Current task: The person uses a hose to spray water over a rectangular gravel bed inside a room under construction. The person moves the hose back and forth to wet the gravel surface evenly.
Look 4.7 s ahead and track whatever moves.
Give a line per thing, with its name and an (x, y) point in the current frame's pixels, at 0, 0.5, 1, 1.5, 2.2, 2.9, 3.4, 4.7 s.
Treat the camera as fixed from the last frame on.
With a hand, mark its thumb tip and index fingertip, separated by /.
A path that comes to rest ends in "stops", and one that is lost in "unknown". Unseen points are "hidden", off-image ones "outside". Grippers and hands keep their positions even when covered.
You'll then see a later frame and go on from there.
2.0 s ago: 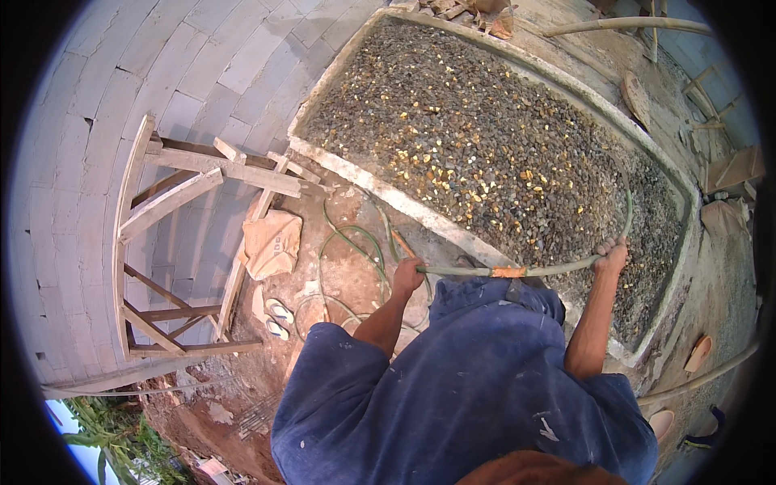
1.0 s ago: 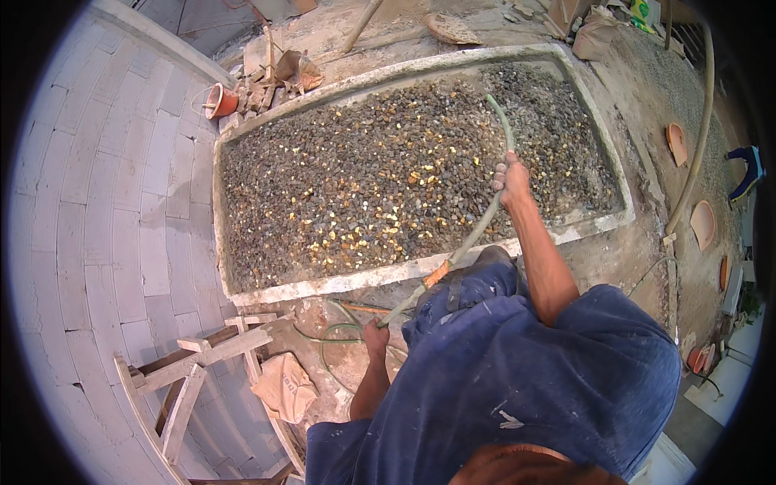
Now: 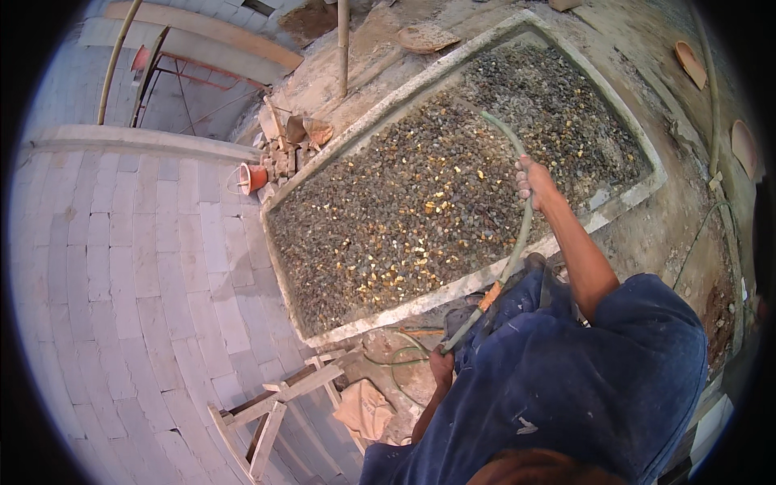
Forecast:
green garden hose with orange tape: (491, 296) (476, 291) (489, 271) (508, 255) (517, 258) (517, 254) (518, 249) (515, 236)
left hand: (447, 345)/(446, 351) (425, 336)/(427, 347) (423, 304)/(426, 315) (429, 281)/(428, 290) (428, 271)/(428, 274) (431, 269)/(431, 276) stops
right hand: (521, 156)/(516, 167) (513, 152)/(510, 163) (544, 142)/(539, 153) (567, 134)/(563, 144) (583, 141)/(579, 154) (598, 138)/(592, 150) (604, 141)/(594, 147) (595, 137)/(587, 134)

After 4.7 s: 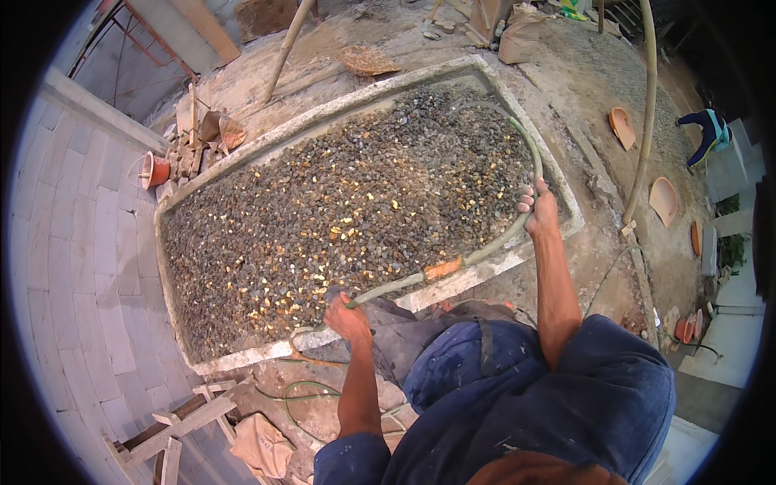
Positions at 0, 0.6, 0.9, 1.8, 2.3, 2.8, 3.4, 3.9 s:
right hand: (540, 178)/(532, 175) (538, 172)/(528, 168) (536, 169)/(526, 166) (551, 177)/(543, 173) (555, 192)/(546, 189) (551, 194)/(543, 192) stops

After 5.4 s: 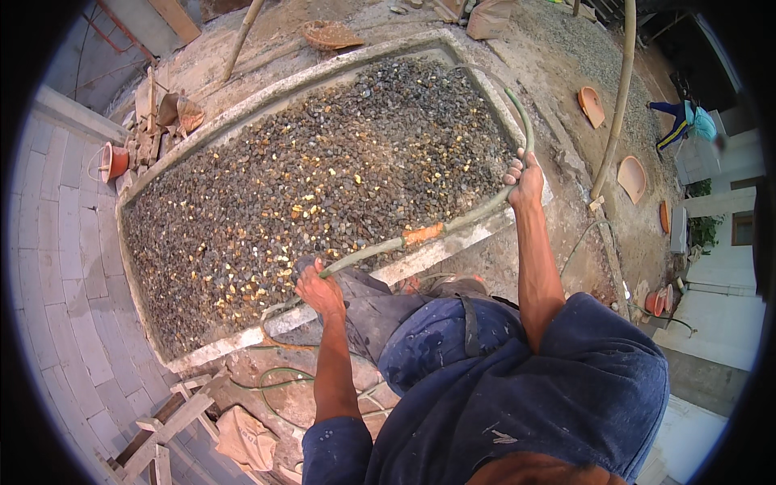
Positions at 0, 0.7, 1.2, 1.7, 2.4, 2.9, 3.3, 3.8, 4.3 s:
green garden hose with orange tape: (423, 233) (426, 236) (429, 237) (421, 262) (412, 264) (417, 247) (419, 246) (422, 247) (427, 252)
left hand: (318, 261)/(318, 274) (320, 260)/(319, 273) (323, 256)/(321, 269) (310, 274)/(311, 285) (305, 292)/(308, 301) (310, 277)/(312, 288) (311, 274)/(313, 285) (312, 271)/(314, 282) (316, 268)/(317, 279)
right hand: (532, 152)/(520, 150) (538, 164)/(527, 162) (543, 168)/(533, 167) (506, 183)/(499, 187) (485, 189)/(480, 190) (512, 184)/(507, 185) (515, 190)/(509, 190) (519, 200)/(515, 198) (522, 221)/(522, 216)

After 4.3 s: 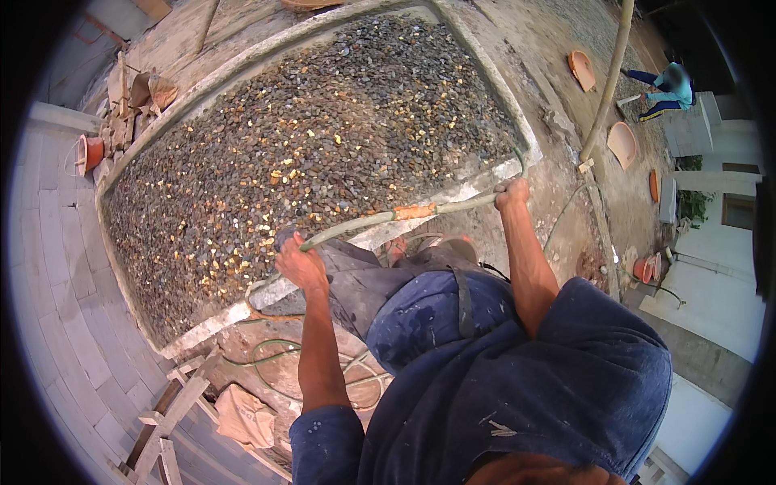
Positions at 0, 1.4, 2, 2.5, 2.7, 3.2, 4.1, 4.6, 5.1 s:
green garden hose with orange tape: (413, 212) (417, 213) (417, 211) (417, 217) (415, 223) (415, 230) (416, 230) (413, 238) (409, 229)
right hand: (513, 180)/(514, 175) (518, 185)/(518, 182) (519, 169)/(517, 167) (511, 179)/(511, 178) (504, 183)/(505, 182) (496, 194)/(496, 196) (499, 199)/(500, 202) (484, 204)/(486, 206) (488, 178)/(488, 180)

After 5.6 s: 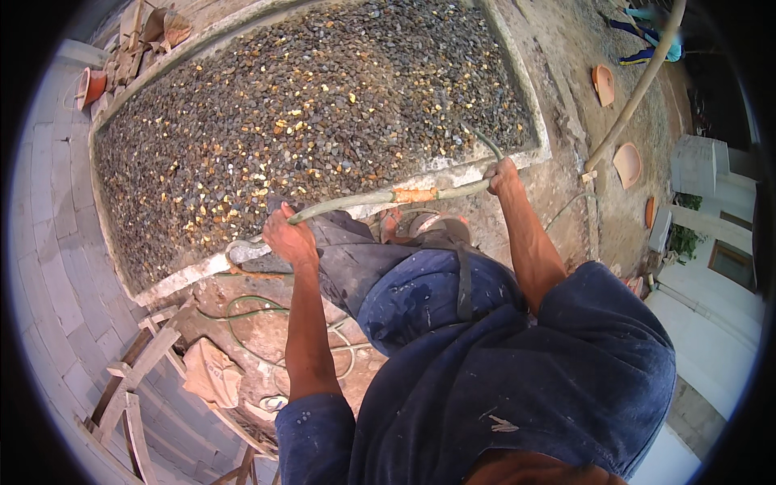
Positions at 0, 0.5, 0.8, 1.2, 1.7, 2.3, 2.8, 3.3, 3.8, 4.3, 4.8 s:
green garden hose with orange tape: (416, 195) (412, 187) (412, 185) (415, 186) (414, 187) (413, 190) (411, 182) (413, 185) (412, 179) stops
right hand: (497, 159)/(497, 159) (506, 154)/(508, 153) (507, 152)/(508, 151) (505, 145)/(506, 144) (501, 137)/(501, 137) (503, 130)/(494, 131) (507, 120)/(499, 122) (504, 116)/(496, 119) (509, 110)/(500, 113) (520, 125)/(509, 126) (523, 117)/(512, 116)

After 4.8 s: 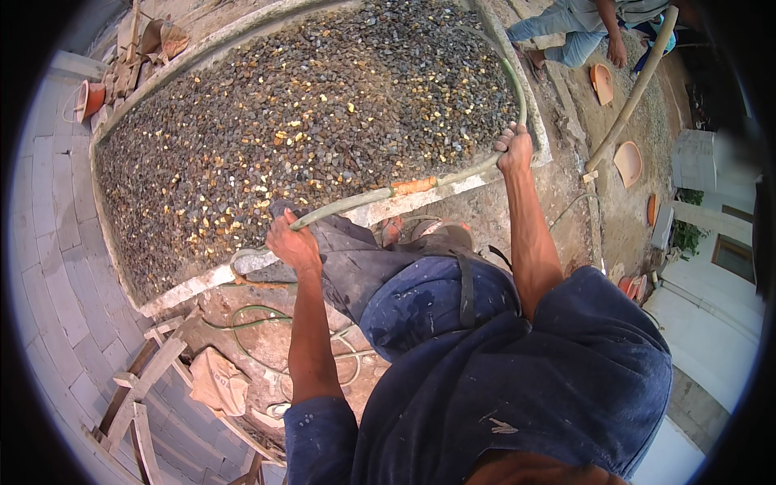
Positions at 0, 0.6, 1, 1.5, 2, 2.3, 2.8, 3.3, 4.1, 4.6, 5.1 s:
green garden hose with orange tape: (413, 187) (415, 188) (413, 183) (418, 193) (419, 206) (419, 200) (416, 201) (411, 196) (410, 206) (410, 222) (410, 222)
left hand: (289, 212)/(290, 223) (289, 213)/(291, 225) (289, 213)/(292, 227) (290, 214)/(291, 226) (288, 217)/(290, 227) (287, 219)/(291, 228) (285, 223)/(289, 232) (285, 224)/(289, 235) stops
right hand: (523, 123)/(512, 123) (525, 128)/(514, 129) (525, 114)/(515, 114) (518, 140)/(511, 140) (495, 130)/(488, 135) (496, 116)/(488, 121) (496, 108)/(486, 114) (497, 97)/(489, 102) (481, 97)/(473, 104) (477, 132)/(471, 138) (483, 137)/(477, 143)

